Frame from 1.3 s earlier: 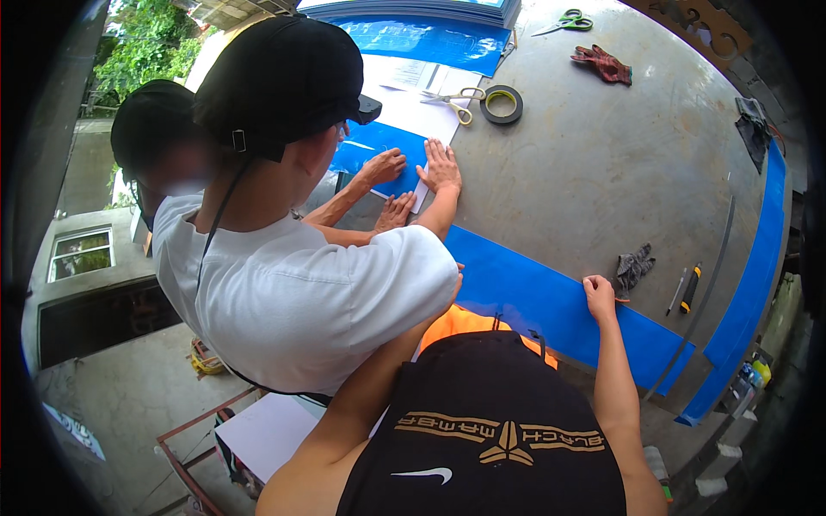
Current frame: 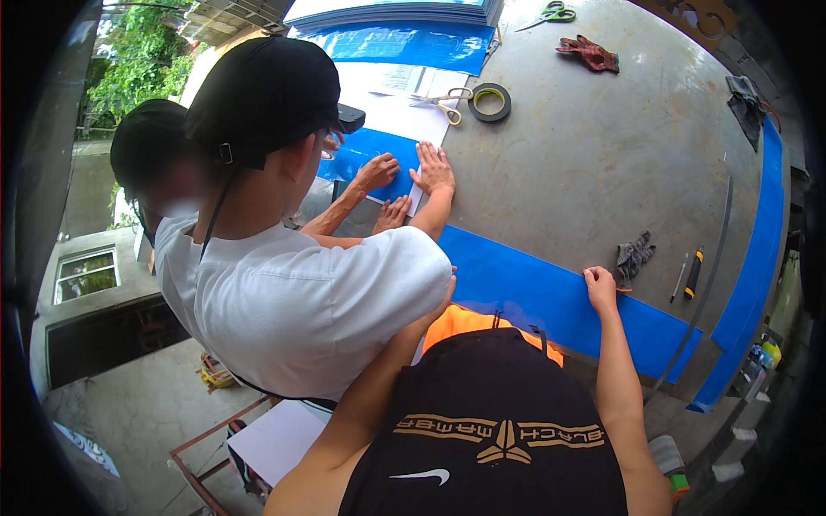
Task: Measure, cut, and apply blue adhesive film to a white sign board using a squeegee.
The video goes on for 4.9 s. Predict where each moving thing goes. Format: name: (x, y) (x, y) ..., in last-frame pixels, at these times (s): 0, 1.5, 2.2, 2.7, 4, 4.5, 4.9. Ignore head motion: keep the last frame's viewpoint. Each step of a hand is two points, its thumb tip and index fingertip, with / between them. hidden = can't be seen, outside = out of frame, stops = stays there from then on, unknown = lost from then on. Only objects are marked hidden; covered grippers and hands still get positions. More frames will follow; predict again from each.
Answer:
left hand: (452, 279)/(453, 270) (431, 273)/(434, 266) (441, 279)/(444, 271) (449, 282)/(451, 274) (441, 283)/(443, 276) stops

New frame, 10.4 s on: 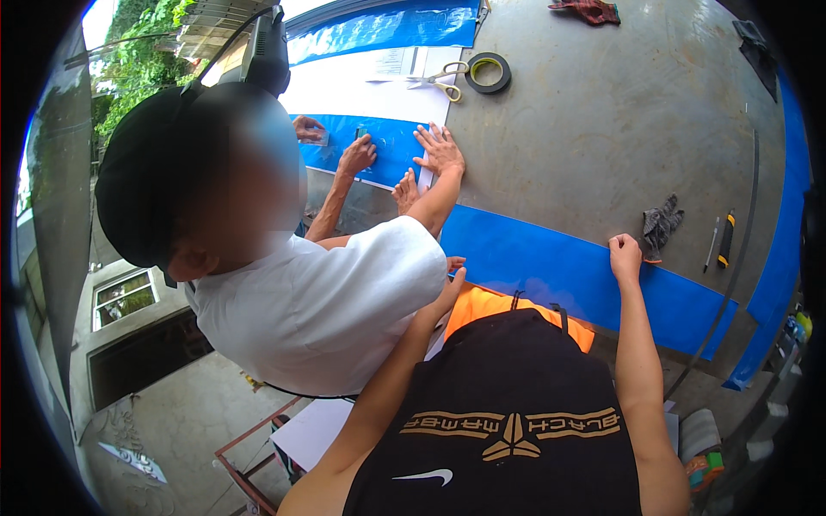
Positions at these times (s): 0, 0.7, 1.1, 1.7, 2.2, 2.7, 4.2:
left hand: (464, 269)/(464, 261) (461, 271)/(461, 261) (460, 267)/(459, 257) (463, 288)/(461, 276) (452, 425)/(469, 396) (357, 515)/(360, 512) (236, 373)/(236, 366)
right hand: (613, 237)/(614, 242) (614, 237)/(614, 241) (608, 224)/(610, 229) (569, 170)/(568, 173) (554, 270)/(559, 267) (448, 376)/(454, 365) (295, 336)/(296, 333)

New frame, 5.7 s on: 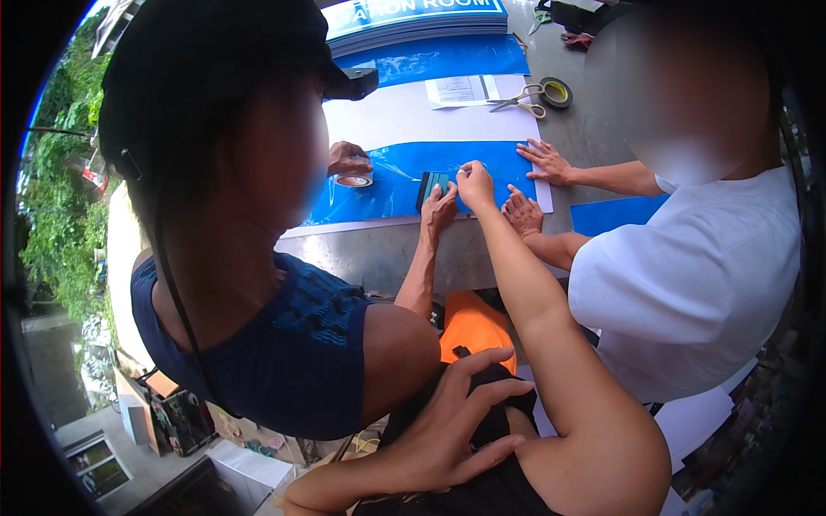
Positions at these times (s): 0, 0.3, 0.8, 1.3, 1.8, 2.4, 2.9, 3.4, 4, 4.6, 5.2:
teal squeegee with black edge: (432, 191) (442, 201) (443, 193) (456, 179) (465, 174) (465, 174) (465, 174) (465, 174) (465, 174) (465, 174) (465, 197)
cream-handled scissors: (520, 99) (520, 99) (520, 99) (520, 99) (521, 107) (465, 155) (409, 215) (405, 198) (409, 195) (466, 188) (505, 164)
roll of clear tape: (355, 177) (355, 177) (355, 177) (355, 177) (362, 191) (369, 205) (362, 197) (360, 195) (362, 201) (367, 201) (370, 242)
left hand: (517, 440)/(527, 383) (458, 333)/(441, 287) (396, 288)/(372, 264) (369, 238)/(348, 230) (390, 182)/(385, 166) (392, 190)/(386, 189) (389, 185)/(383, 188) (388, 183)/(383, 189) (391, 190)/(385, 195) (390, 185)/(384, 189) (353, 218)/(359, 223)
right hand: (457, 172)/(462, 169) (441, 188)/(446, 181) (448, 207)/(451, 192) (470, 202)/(473, 183) (545, 116)/(537, 103) (465, 198)/(467, 195) (403, 252)/(396, 252) (405, 224)/(392, 243) (402, 225)/(399, 241) (466, 238)/(480, 222) (454, 218)/(485, 202)

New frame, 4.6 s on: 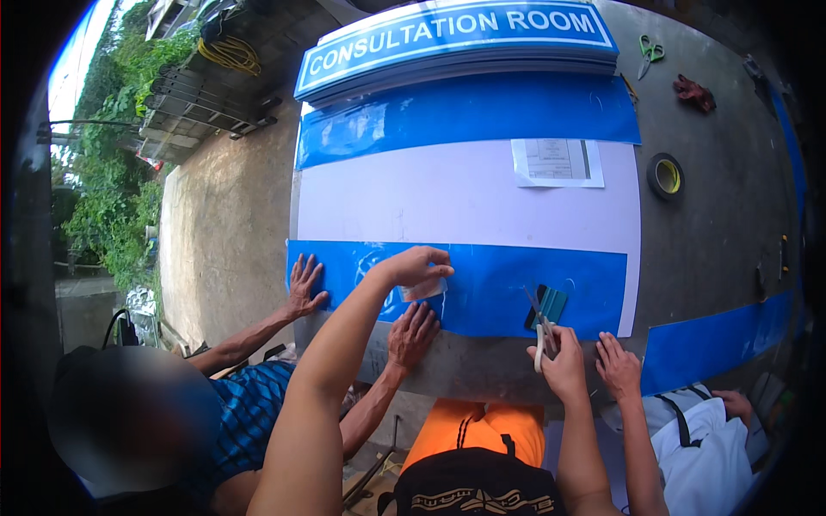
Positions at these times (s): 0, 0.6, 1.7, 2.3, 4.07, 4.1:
teal squeegee with black edge: (547, 307) (538, 313) (460, 285) (586, 288) (594, 335) (594, 335)
cream-handled scissors: (541, 326) (597, 292) stops
roll of clear tape: (423, 286) (421, 338) (369, 334) (395, 348) (442, 357) (442, 356)
left hand: (451, 274)/(445, 273) (404, 312)/(412, 316) (347, 296)/(358, 304) (382, 310)/(389, 321) (443, 378)/(430, 361) (442, 377)/(429, 360)
right hand: (529, 351)/(549, 331) (521, 312)/(559, 298) (464, 284)/(477, 282) (582, 282)/(594, 282) (479, 355)/(482, 357) (481, 351)/(484, 353)

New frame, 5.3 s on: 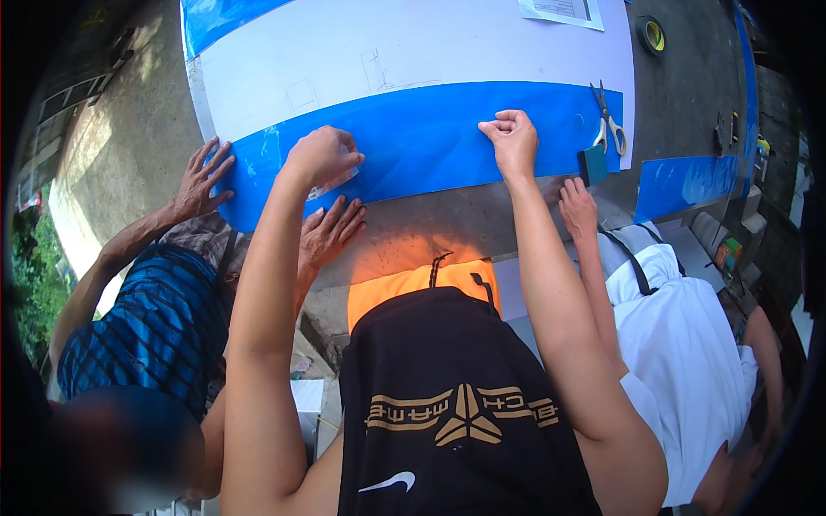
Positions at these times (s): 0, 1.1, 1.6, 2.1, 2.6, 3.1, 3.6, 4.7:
teal squeegee with black edge: (592, 165) (592, 165) (592, 165) (589, 164) (535, 141) (491, 130) (460, 133) (482, 130)
right hand: (480, 122)/(497, 116) (477, 123)/(495, 120) (480, 127)/(504, 125) (592, 154)/(615, 149) (527, 138)/(539, 131) (481, 125)/(492, 124) (452, 130)/(462, 124) (474, 126)/(483, 123)

